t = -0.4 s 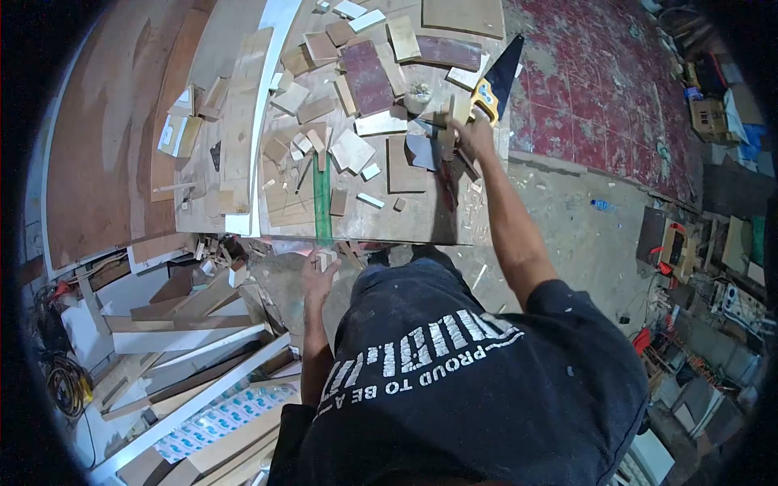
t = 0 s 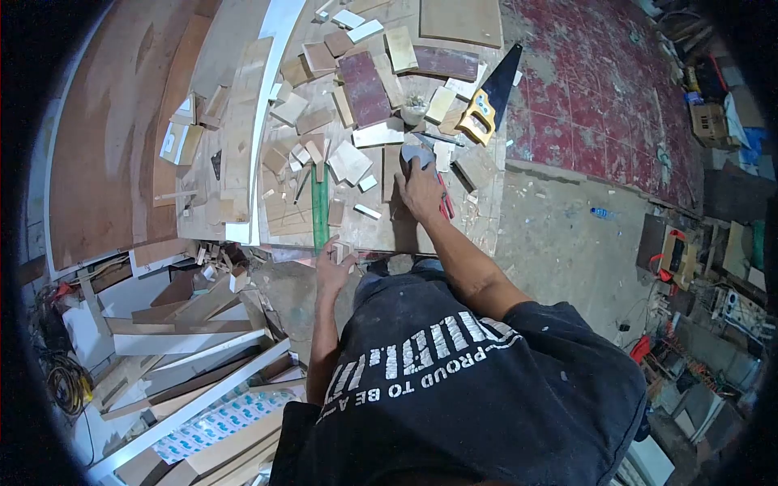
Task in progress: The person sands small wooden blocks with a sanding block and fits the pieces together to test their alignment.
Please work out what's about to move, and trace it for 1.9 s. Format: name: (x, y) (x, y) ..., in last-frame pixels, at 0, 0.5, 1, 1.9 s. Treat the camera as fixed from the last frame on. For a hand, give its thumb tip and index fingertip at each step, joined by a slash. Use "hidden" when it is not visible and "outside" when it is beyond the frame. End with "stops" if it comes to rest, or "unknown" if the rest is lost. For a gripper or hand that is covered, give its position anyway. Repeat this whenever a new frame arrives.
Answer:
small wooden block pieces: (339, 252) (337, 253) (329, 258) (302, 301)
brown rectangular board: (395, 173) (401, 168) (461, 90) (427, 116)
grey sandpaper piece: (417, 156) (417, 153) (475, 94) (441, 94)
left hand: (355, 256)/(337, 237) (354, 257)/(334, 239) (346, 260)/(325, 244) (313, 298)/(298, 290)
right hand: (391, 183)/(420, 158) (404, 183)/(429, 155) (463, 102)/(469, 99) (352, 164)/(355, 152)

